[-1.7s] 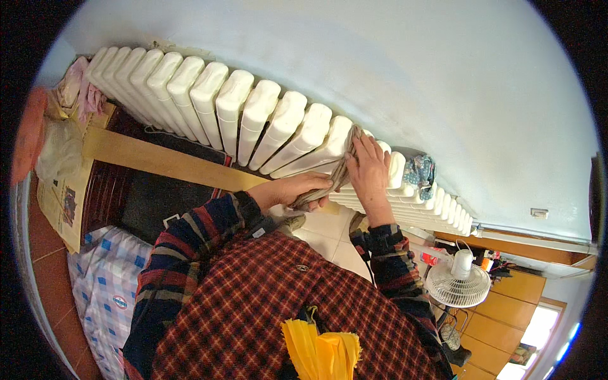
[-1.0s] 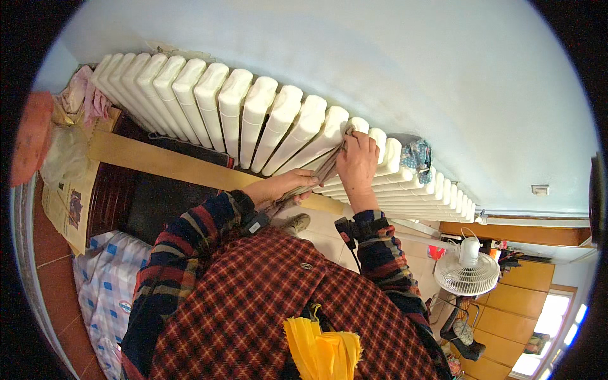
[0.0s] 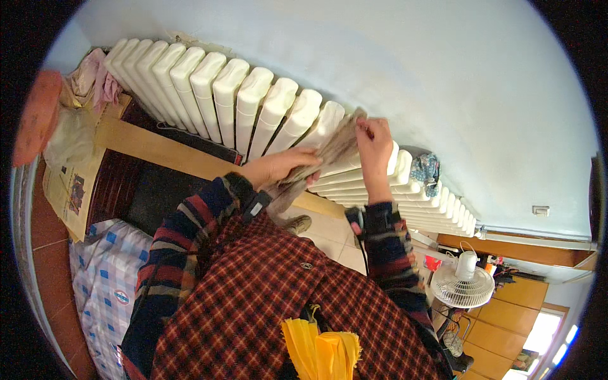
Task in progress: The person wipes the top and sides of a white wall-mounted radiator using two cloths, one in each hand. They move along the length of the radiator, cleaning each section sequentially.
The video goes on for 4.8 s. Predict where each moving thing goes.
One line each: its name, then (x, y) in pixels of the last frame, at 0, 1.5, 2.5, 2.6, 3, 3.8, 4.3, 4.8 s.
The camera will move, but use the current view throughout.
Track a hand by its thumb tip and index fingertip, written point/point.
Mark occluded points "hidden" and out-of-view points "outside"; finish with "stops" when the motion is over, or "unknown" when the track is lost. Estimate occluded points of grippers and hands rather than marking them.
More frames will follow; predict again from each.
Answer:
grey-beige cleaning cloth: (333, 149) (335, 142) (328, 147) (325, 150) (316, 154) (310, 180) (331, 173) (323, 179)
left hand: (320, 159)/(320, 167) (329, 156)/(333, 151) (316, 151)/(313, 164) (313, 155)/(309, 167) (305, 160)/(296, 169) (289, 179)/(287, 189) (321, 170)/(319, 177) (318, 153)/(318, 152)
right hand: (355, 128)/(357, 121) (350, 106)/(353, 101) (350, 113)/(351, 113) (348, 119)/(350, 119) (340, 134)/(341, 135) (332, 170)/(333, 170) (357, 151)/(355, 154) (339, 172)/(334, 171)

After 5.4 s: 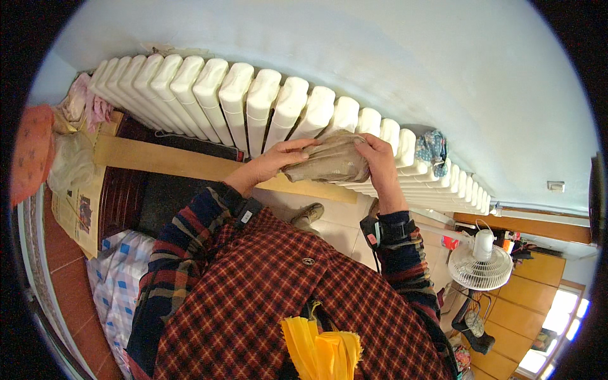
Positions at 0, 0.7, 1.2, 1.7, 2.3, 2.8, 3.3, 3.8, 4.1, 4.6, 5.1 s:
grey-beige cleaning cloth: (333, 160) (327, 145) (328, 143) (312, 131) (312, 131) (310, 131) (310, 165) (308, 142) (300, 147) (329, 160) (328, 174)
left hand: (309, 153)/(317, 151) (315, 141)/(321, 146) (313, 147)/(309, 157) (285, 139)/(289, 149) (283, 156)/(284, 161) (283, 148)/(288, 143) (281, 171)/(280, 168) (300, 155)/(305, 152) (295, 159)/(300, 158) (305, 160)/(306, 161) (311, 174)/(312, 175)
right hand: (355, 143)/(350, 139) (338, 107)/(342, 103) (344, 104)/(349, 100) (330, 92)/(325, 84) (324, 106)/(319, 83) (330, 103)/(322, 87) (334, 159)/(322, 146) (316, 108)/(322, 89) (309, 125)/(304, 105) (363, 132)/(356, 115) (368, 158)/(358, 149)

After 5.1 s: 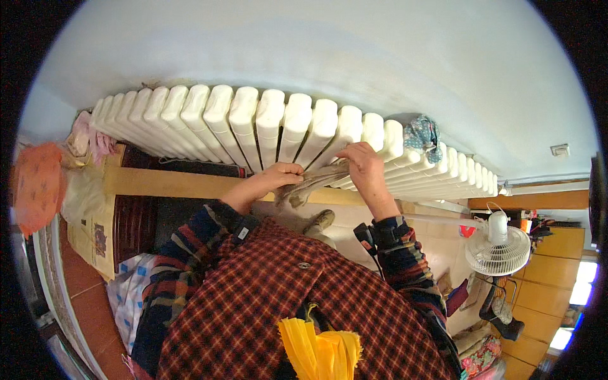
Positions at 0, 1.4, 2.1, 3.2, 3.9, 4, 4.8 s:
grey-beige cleaning cloth: (318, 178) (333, 104) (297, 117) (341, 156) (329, 155) stops
left hand: (302, 180)/(306, 181) (350, 134)/(360, 112) (268, 124)/(270, 108) (332, 157)/(338, 165) (325, 152)/(333, 165) (322, 158)/(330, 168) (316, 159)/(319, 168)
right hand: (355, 156)/(343, 148) (385, 134)/(380, 127) (388, 134)/(384, 129) (365, 134)/(364, 124) (340, 113)/(344, 107) (341, 114)/(344, 107) (340, 120)/(343, 115)

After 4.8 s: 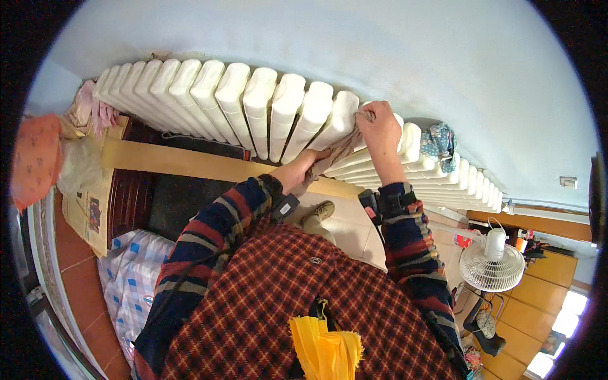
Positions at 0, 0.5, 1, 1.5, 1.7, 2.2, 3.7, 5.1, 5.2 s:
grey-beige cleaning cloth: (340, 149) (315, 183) (311, 112) (288, 149) (285, 117) (283, 110) (311, 86) (189, 127) (206, 75)
left hand: (328, 151)/(329, 161) (296, 182)/(297, 183) (289, 133)/(297, 138) (276, 152)/(280, 162) (264, 141)/(272, 146) (265, 131)/(274, 137) (302, 85)/(307, 70) (184, 110)/(183, 94) (195, 80)/(194, 64)
right hand: (359, 116)/(363, 111) (347, 178)/(350, 172) (330, 86)/(327, 80) (304, 117)/(300, 110) (312, 75)/(309, 68) (309, 76)/(299, 63) (340, 102)/(336, 93) (331, 98)/(330, 91) (329, 98)/(327, 90)

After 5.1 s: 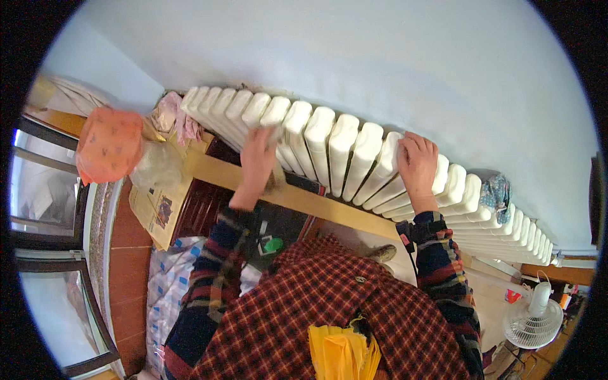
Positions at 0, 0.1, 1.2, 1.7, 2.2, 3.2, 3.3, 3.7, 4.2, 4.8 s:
grey-beige cleaning cloth: (275, 157) (294, 113) (342, 147) (373, 148) (310, 136) (322, 129) (320, 132) (327, 155) (349, 126) (337, 142)
left hand: (272, 141)/(272, 127) (284, 116)/(284, 101) (330, 151)/(335, 134) (320, 199)/(322, 181) (297, 134)/(296, 113) (310, 121)/(308, 107) (303, 134)/(303, 120) (269, 161)/(274, 148) (341, 136)/(337, 115) (307, 167)/(311, 148)
right hand: (404, 148)/(403, 141) (402, 147)/(401, 140) (377, 172)/(375, 149) (410, 124)/(405, 107) (327, 152)/(325, 123) (341, 140)/(341, 121) (342, 140)/(343, 124) (395, 116)/(394, 110) (372, 140)/(369, 122) (373, 138)/(373, 121)

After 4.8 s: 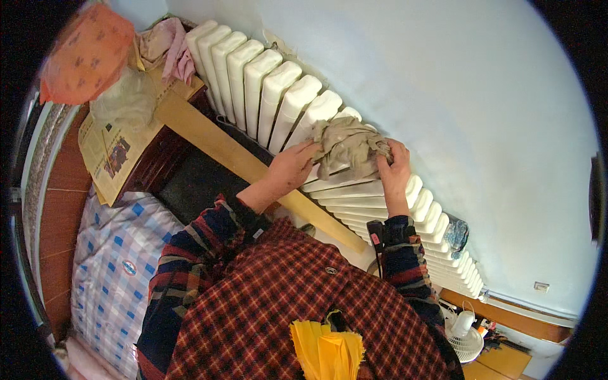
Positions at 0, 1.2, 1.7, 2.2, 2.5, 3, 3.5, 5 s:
grey-beige cleaning cloth: (349, 146) (372, 156) (361, 159) (350, 170) (356, 155) (338, 157) (327, 140) (330, 132)
left hand: (312, 159)/(322, 142) (361, 140)/(368, 128) (331, 168)/(332, 156) (336, 174)/(334, 173) (340, 151)/(346, 159) (327, 158)/(327, 171) (309, 146)/(315, 148) (262, 71)/(270, 51)
right hand: (380, 155)/(386, 140) (385, 156)/(392, 144) (388, 157)/(394, 144) (374, 159)/(375, 150) (380, 125)/(382, 116) (364, 135)/(366, 127) (358, 110)/(362, 107) (358, 117)/(360, 113)

